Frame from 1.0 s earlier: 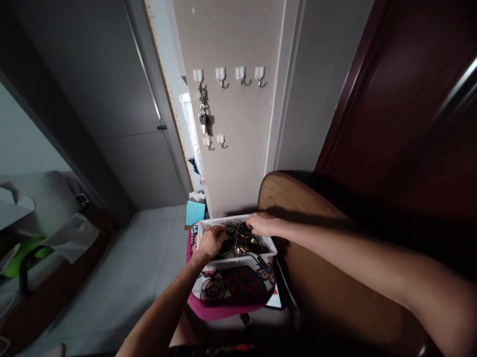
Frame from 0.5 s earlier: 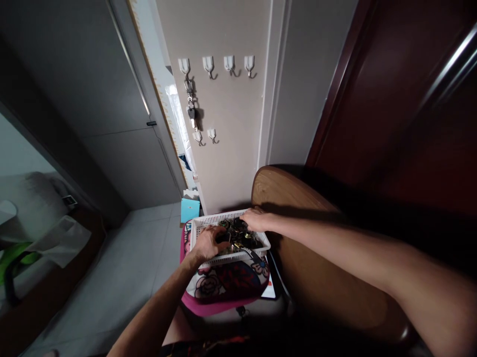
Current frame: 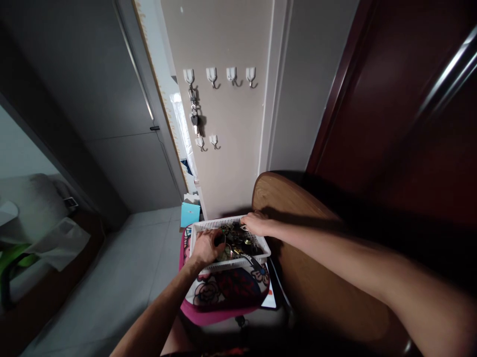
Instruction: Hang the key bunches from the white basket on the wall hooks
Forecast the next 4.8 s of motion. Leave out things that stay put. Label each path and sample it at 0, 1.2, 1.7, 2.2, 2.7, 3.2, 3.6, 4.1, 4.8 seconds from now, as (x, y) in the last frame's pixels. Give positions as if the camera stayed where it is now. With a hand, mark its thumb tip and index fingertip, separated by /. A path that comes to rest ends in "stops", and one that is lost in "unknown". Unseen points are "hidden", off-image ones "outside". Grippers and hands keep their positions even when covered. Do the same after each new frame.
bunch of several black-headed keys: hidden (226, 207) (222, 203) (226, 204) (228, 207) (238, 202) (233, 176) (214, 96) (215, 100)
left hand: (223, 245)/(223, 235) (227, 219)/(225, 217) (217, 208)/(216, 208) (222, 199)/(220, 199) (224, 199)/(222, 198) (223, 198)/(221, 194) (233, 180)/(232, 174) (215, 118)/(211, 108) (220, 174)/(221, 167)
right hand: (250, 227)/(244, 228) (238, 195)/(235, 196) (241, 197)/(236, 198) (232, 205)/(226, 205) (231, 206)/(229, 206) (238, 194)/(238, 195) (233, 169)/(234, 172) (214, 90)/(216, 90) (221, 137)/(219, 138)

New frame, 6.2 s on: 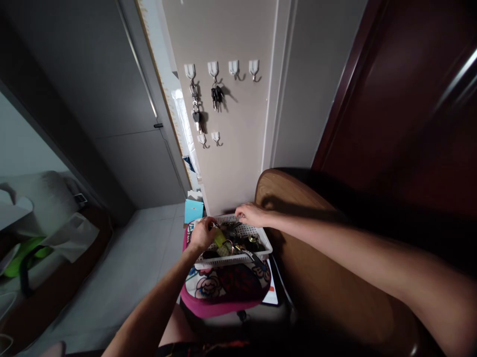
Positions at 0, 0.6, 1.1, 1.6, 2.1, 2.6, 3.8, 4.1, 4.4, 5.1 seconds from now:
left hand: (213, 229)/(217, 222) (214, 236)/(218, 232) (212, 254)/(217, 255) (223, 224)/(223, 226) (220, 216)/(221, 217) (226, 232)/(230, 231) (229, 231)/(236, 227) (234, 229)/(235, 223) (234, 231)/(236, 226) (231, 206)/(233, 206)
right hand: (241, 221)/(235, 219) (237, 254)/(235, 248) (243, 216)/(241, 218) (246, 221)/(242, 223) (241, 232)/(237, 233) (245, 237)/(238, 231) (244, 235)/(239, 232) (241, 230)/(236, 231) (234, 226)/(227, 227) (235, 218)/(234, 221)

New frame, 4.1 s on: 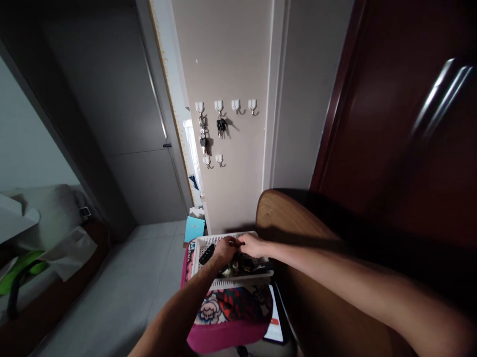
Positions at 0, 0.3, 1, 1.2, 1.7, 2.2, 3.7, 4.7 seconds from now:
brass key bunch with large ring: hidden hidden (234, 238) (230, 228) (228, 217) (238, 144) (238, 133) (238, 133)
left hand: (235, 249)/(236, 242) (235, 250)/(237, 245) (232, 224)/(234, 224) (226, 215)/(228, 215) (230, 204)/(233, 205) (229, 151)/(231, 147) (232, 255)/(237, 247) (224, 271)/(228, 260)
right hand: (242, 249)/(237, 251) (235, 245)/(227, 245) (235, 236)/(235, 239) (233, 225)/(233, 228) (236, 207)/(233, 209) (240, 126)/(240, 128) (244, 262)/(238, 254) (246, 256)/(240, 249)

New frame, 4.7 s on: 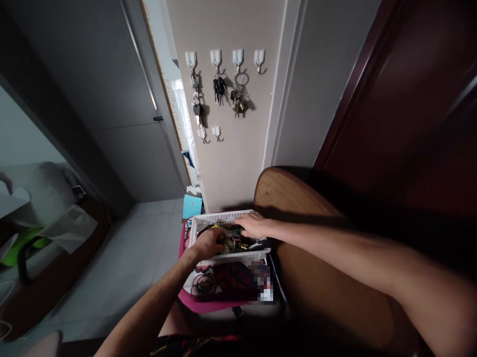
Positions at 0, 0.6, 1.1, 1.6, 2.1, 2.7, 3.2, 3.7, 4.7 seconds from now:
small bunch of black keys: hidden hidden hidden hidden hidden (240, 195) (229, 191) (250, 149) (258, 89)
left hand: (221, 248)/(225, 238) (214, 234)/(220, 228) (230, 241)/(236, 237) (222, 231)/(227, 228) (219, 228)/(224, 226) (232, 215)/(233, 207) (233, 180)/(234, 183) (237, 146)/(239, 143) (225, 180)/(228, 179)
right hand: (243, 234)/(237, 227) (250, 253)/(242, 241) (251, 246)/(246, 238) (244, 206)/(238, 209) (248, 240)/(249, 235) (238, 191)/(242, 192) (253, 162)/(250, 168) (252, 134)/(248, 138) (257, 117)/(254, 117)

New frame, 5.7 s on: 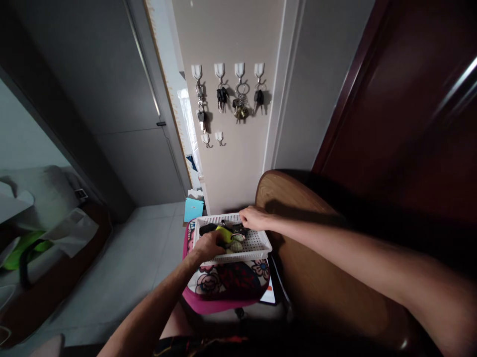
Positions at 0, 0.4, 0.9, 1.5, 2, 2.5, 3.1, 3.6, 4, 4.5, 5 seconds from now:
small bunch of black keys: (216, 240) (215, 237) (214, 237) (214, 233) (218, 222) (224, 208) (223, 198) (207, 191) (203, 184) (209, 157) (207, 158)
keychain with yellow tag and white charm: (225, 235) (228, 236) (230, 230) (247, 238) stops
left hand: (222, 252)/(224, 242) (218, 237)/(222, 231) (215, 231)/(218, 226) (212, 227)/(215, 223) (218, 213)/(216, 213) (224, 196)/(221, 197) (220, 189)/(216, 190) (204, 184)/(200, 186) (195, 178)/(192, 179) (201, 182)/(198, 181) (203, 191)/(200, 190)
right hand: (245, 223)/(244, 225) (245, 243)/(238, 232) (242, 219)/(240, 218) (253, 229)/(250, 231) (246, 242)/(253, 247) (231, 219)/(232, 218) (232, 195)/(234, 203) (216, 198)/(215, 195) (211, 181)/(212, 186) (210, 149)/(211, 152) (211, 149)/(211, 153)

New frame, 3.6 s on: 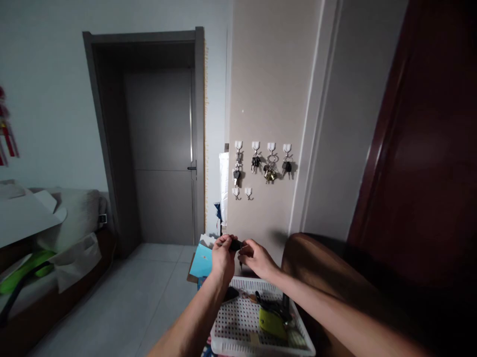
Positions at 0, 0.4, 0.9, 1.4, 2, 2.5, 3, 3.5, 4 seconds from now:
small bunch of black keys: (238, 248) (234, 240) (239, 210) stops
keychain with yellow tag and white charm: (274, 323) (274, 323) (274, 323) (274, 323) (274, 323) (276, 323) (244, 298) (238, 314) (235, 323)
left hand: (233, 238)/(228, 239) (224, 230)/(220, 229) (227, 234)/(223, 232) (227, 244)/(224, 242) (229, 286)/(229, 281) (271, 335)/(267, 307) (231, 307)/(237, 290) (226, 317)/(235, 305) (222, 314)/(236, 310)
right hand: (241, 256)/(240, 252) (239, 236)/(239, 241) (238, 202)/(238, 204) (238, 200)/(236, 203) (275, 312)/(270, 306) (272, 291)/(267, 294) (261, 282)/(260, 284) (269, 312)/(259, 300) (274, 313)/(270, 313)

